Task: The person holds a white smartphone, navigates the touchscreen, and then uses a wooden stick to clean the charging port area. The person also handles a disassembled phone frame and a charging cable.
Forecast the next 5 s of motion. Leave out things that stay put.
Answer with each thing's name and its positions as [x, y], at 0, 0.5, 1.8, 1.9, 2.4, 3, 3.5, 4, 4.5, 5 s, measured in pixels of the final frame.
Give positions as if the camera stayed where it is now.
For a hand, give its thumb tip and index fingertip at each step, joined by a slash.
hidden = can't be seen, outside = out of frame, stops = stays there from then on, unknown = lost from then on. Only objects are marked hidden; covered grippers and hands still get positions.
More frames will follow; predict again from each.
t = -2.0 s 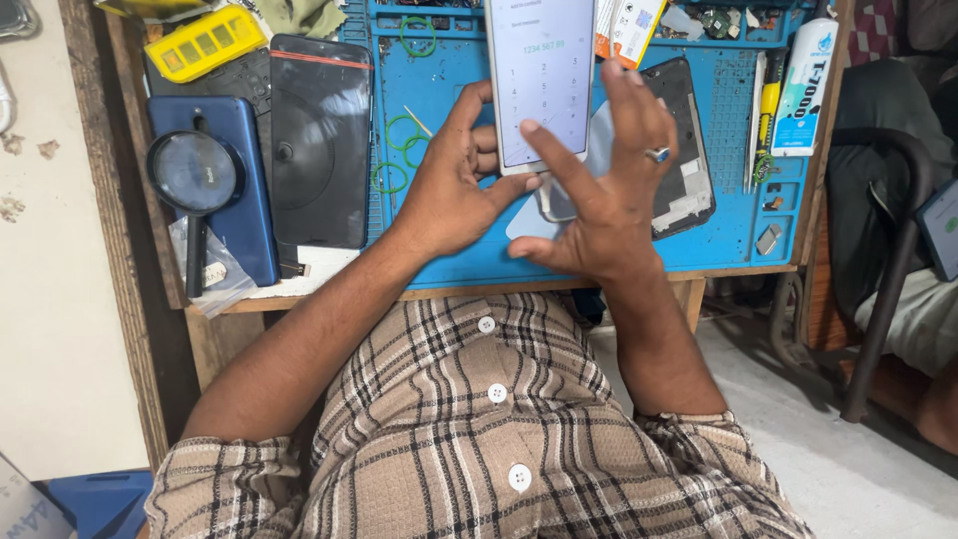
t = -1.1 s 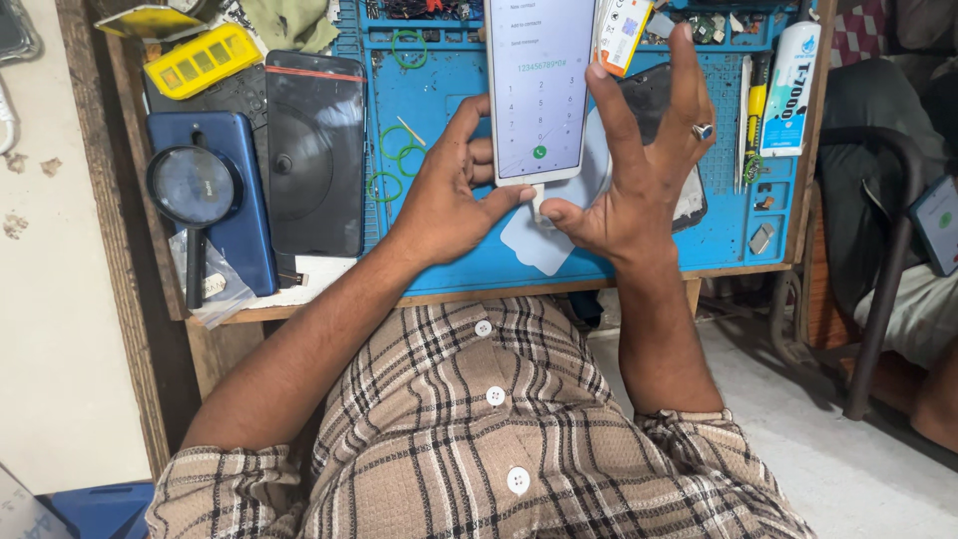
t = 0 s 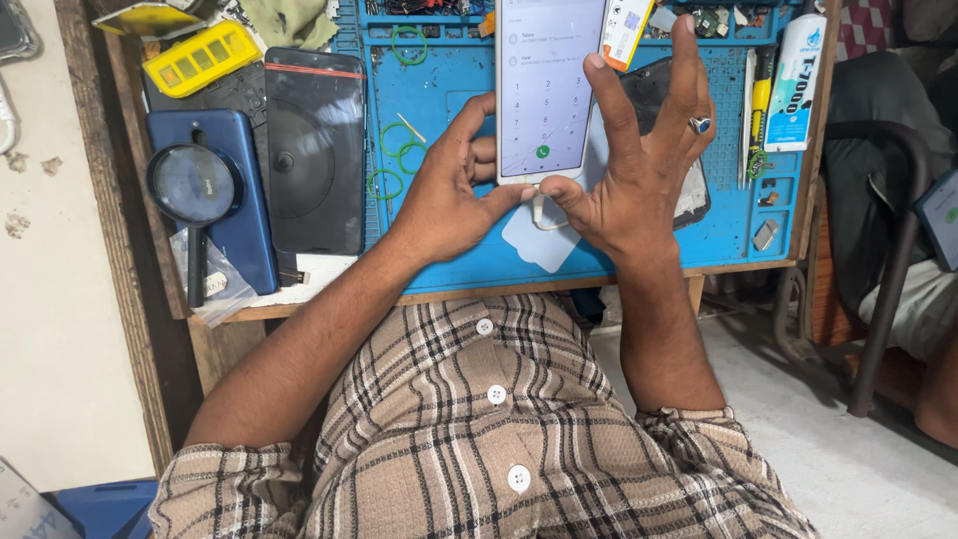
white smartphone: [546, 79] [540, 76] [544, 60] [543, 62] [547, 69] [553, 77] [550, 81] [549, 83] [522, 72] [373, 61]
white charging cable: [549, 226] [590, 205] [577, 214] [578, 215] [586, 207] [588, 209] [587, 210] [587, 212] [557, 229] [613, 106]
left hand: [535, 187]/[517, 101] [530, 186]/[511, 99] [533, 187]/[509, 94] [534, 188]/[510, 96] [535, 191]/[512, 95] [536, 194]/[516, 91] [537, 194]/[517, 97] [538, 196]/[522, 100] [547, 179]/[483, 52] [361, 120]/[425, 6]
right hand: [546, 190]/[590, 66] [582, 159]/[601, 83] [567, 166]/[588, 91] [567, 167]/[588, 92] [600, 148]/[590, 100] [621, 127]/[591, 99] [608, 128]/[587, 96] [610, 131]/[586, 99] [569, 151]/[571, 107] [511, 246]/[531, 183]

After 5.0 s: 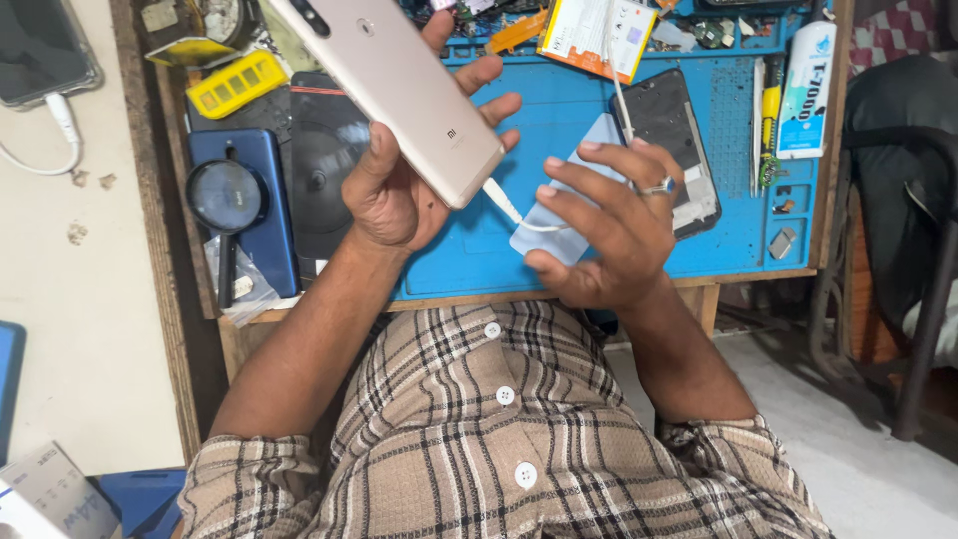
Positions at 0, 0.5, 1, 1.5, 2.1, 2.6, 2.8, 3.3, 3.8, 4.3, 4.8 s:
white smartphone: [392, 82] [389, 106] [406, 118] [432, 120] [495, 113] [524, 97] [522, 94] [525, 98] [512, 95] stops
white charging cable: [623, 117] [630, 144] [641, 142] [642, 124] [621, 118] [607, 96] [608, 98] [600, 135] stops
disassembled phone frame: [671, 147] [671, 147] [671, 147] [671, 147] [671, 147] [671, 147] [671, 147] [671, 147] [641, 149] [644, 150] [643, 158]
green rubber band: [413, 152] [413, 152] [413, 152] [413, 152] [413, 152] [413, 152] [413, 152] [413, 152] [413, 152] [398, 150] [396, 108]
left hand: [379, 136]/[441, 31] [399, 175]/[437, 38] [440, 202]/[455, 60] [487, 192]/[458, 74] [481, 130]/[488, 79] [527, 122]/[524, 37] [525, 134]/[500, 47] [489, 163]/[465, 48] [391, 185]/[381, 130] [392, 173]/[378, 178] [397, 46]/[396, 26]
right hand: [521, 252]/[541, 192] [508, 216]/[520, 202] [521, 213]/[534, 208] [522, 219]/[554, 193] [545, 187]/[567, 123] [556, 170]/[579, 111] [556, 170]/[579, 113] [590, 157]/[619, 99] [655, 161]/[675, 128] [645, 164]/[664, 132] [641, 168]/[657, 138]

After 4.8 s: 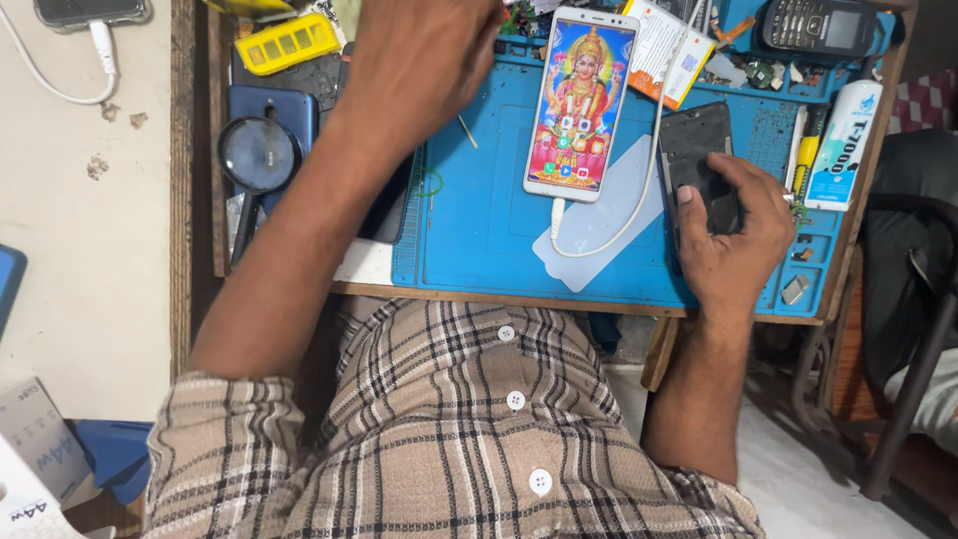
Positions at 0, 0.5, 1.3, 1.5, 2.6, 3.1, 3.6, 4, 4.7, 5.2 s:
thin wooden stick: [467, 132] [467, 132] [467, 132] [467, 132] [540, 200] [573, 194] [579, 198] [583, 228] [589, 277] [543, 243]
green rubber band: [465, 91] [481, 36] hidden hidden hidden hidden hidden hidden hidden hidden
green rubber band: [428, 183] [428, 183] [474, 79] [492, 40] [489, 47] stops
left hand: [481, 34]/[484, 15] [431, 144]/[434, 125] [492, 58]/[495, 45] [455, 56]/[470, 35] [522, 204]/[522, 192] [554, 208]/[561, 186] [572, 215]/[571, 202] [509, 195]/[503, 205] [584, 307]/[599, 275] [549, 254]/[561, 246]
right hand: [691, 193]/[713, 165] [690, 191]/[712, 162] [685, 193]/[705, 166] [689, 190]/[712, 162] [551, 212]/[561, 191] [578, 200]/[590, 191] [577, 207]/[587, 197] [572, 282]/[580, 277] [597, 288]/[597, 278] [656, 256]/[681, 230]

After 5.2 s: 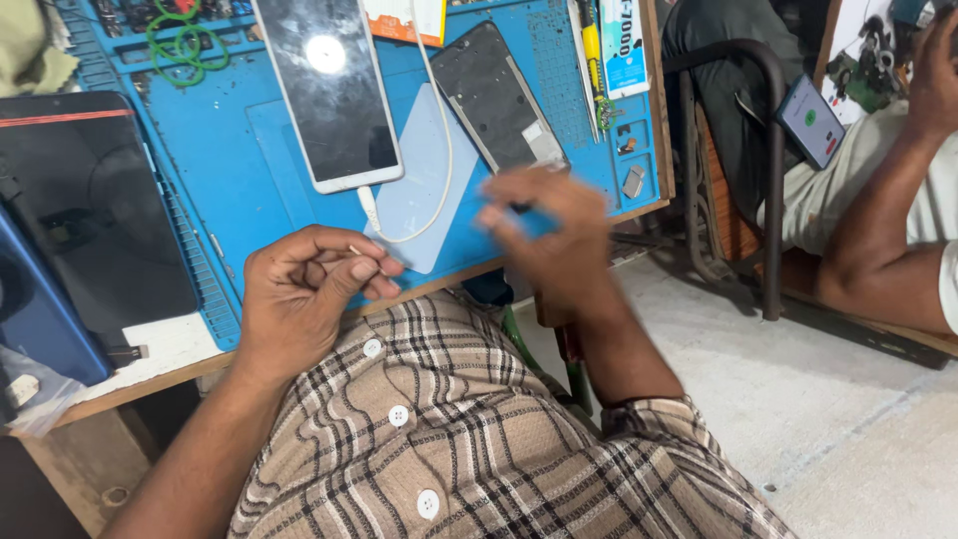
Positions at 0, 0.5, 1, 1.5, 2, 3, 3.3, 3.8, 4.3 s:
disassembled phone frame: [498, 108] [537, 114] [559, 110] [546, 120] stops
thin wooden stick: [356, 252] [351, 233] [303, 215] [110, 257] outside outside outside hidden hidden
black phone screen with red stripe: [90, 214] [90, 214] [90, 214] [90, 214] [107, 235] [175, 221] [151, 265] [125, 247] [125, 247]
pale green cloth: [30, 48] [30, 48] [30, 48] [30, 48] [30, 48] [30, 48] [30, 48] outside outside
left hand: [367, 260]/[378, 247] [359, 247]/[365, 215] [311, 231]/[304, 216] [279, 272]/[275, 262] outside outside outside outside [302, 280]/[301, 263]
right hand: [477, 219]/[489, 184] [522, 181]/[574, 110] [539, 169]/[602, 112] [400, 235]/[412, 195] [186, 333]/[16, 164] [252, 341]/[41, 145] [223, 363]/[35, 225] [98, 188]/[9, 121] [21, 54]/outside

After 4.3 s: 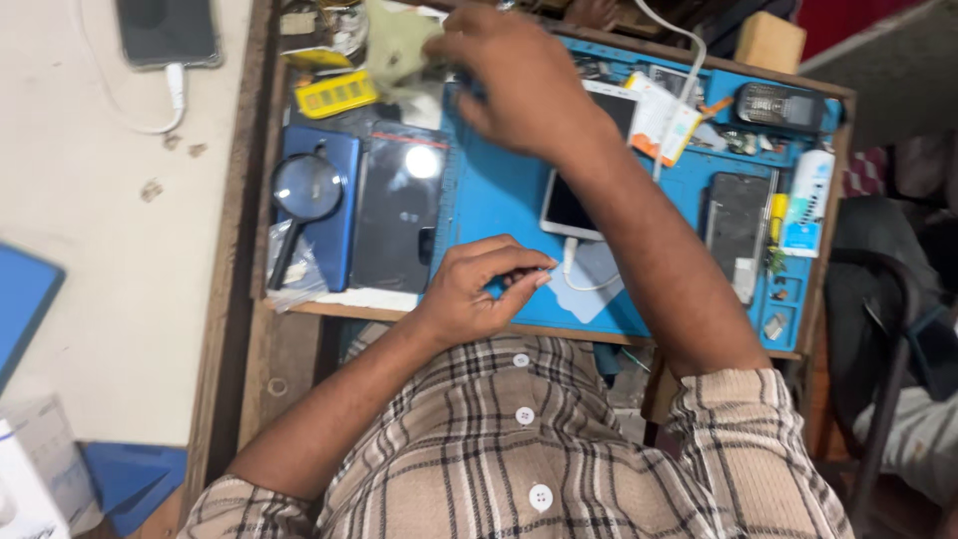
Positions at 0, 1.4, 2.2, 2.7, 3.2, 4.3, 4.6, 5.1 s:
thin wooden stick: hidden hidden [548, 253] [551, 258] [552, 260] hidden hidden [573, 256]
pale green cloth: [404, 48] [418, 106] stops
left hand: [538, 278]/[543, 267] [541, 262]/[547, 252] [543, 255]/[542, 249] [546, 262]/[547, 252] [547, 264]/[548, 252] [560, 270]/[567, 261] [581, 287]/[577, 287] [559, 271]/[561, 285]
right hand: [471, 78]/[445, 40] [738, 373]/[777, 341] [817, 297]/[833, 281] [795, 275]/[807, 257] [794, 272]/[802, 263] [786, 260]/[799, 247] [731, 251]/[748, 232] [686, 252]/[713, 236]

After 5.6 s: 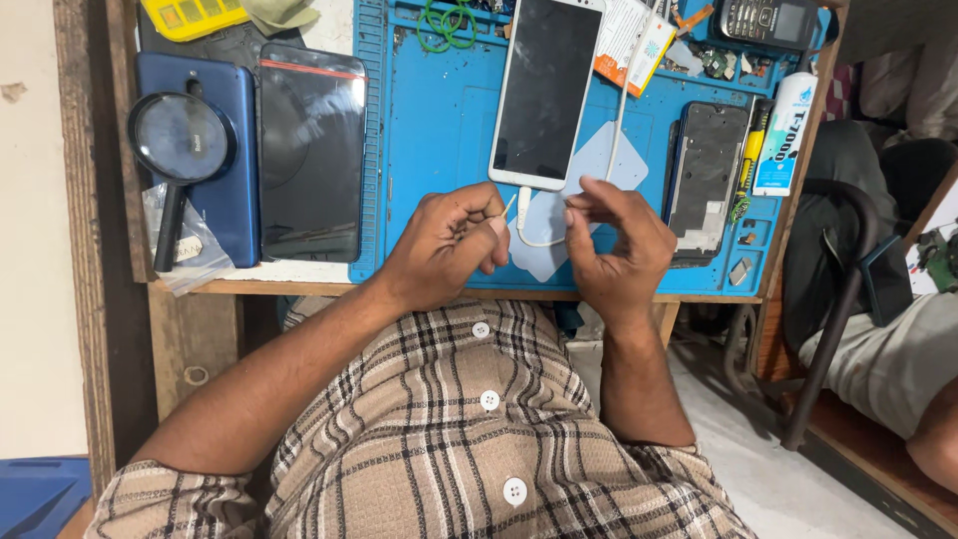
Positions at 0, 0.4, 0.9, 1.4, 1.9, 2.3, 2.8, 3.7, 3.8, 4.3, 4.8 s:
right hand: [570, 207]/[582, 191] [530, 212]/[538, 203] [523, 213]/[535, 206] [515, 221]/[527, 211] [515, 221]/[526, 214] [530, 214]/[543, 209] [523, 219]/[535, 212] [523, 221]/[534, 214] stops

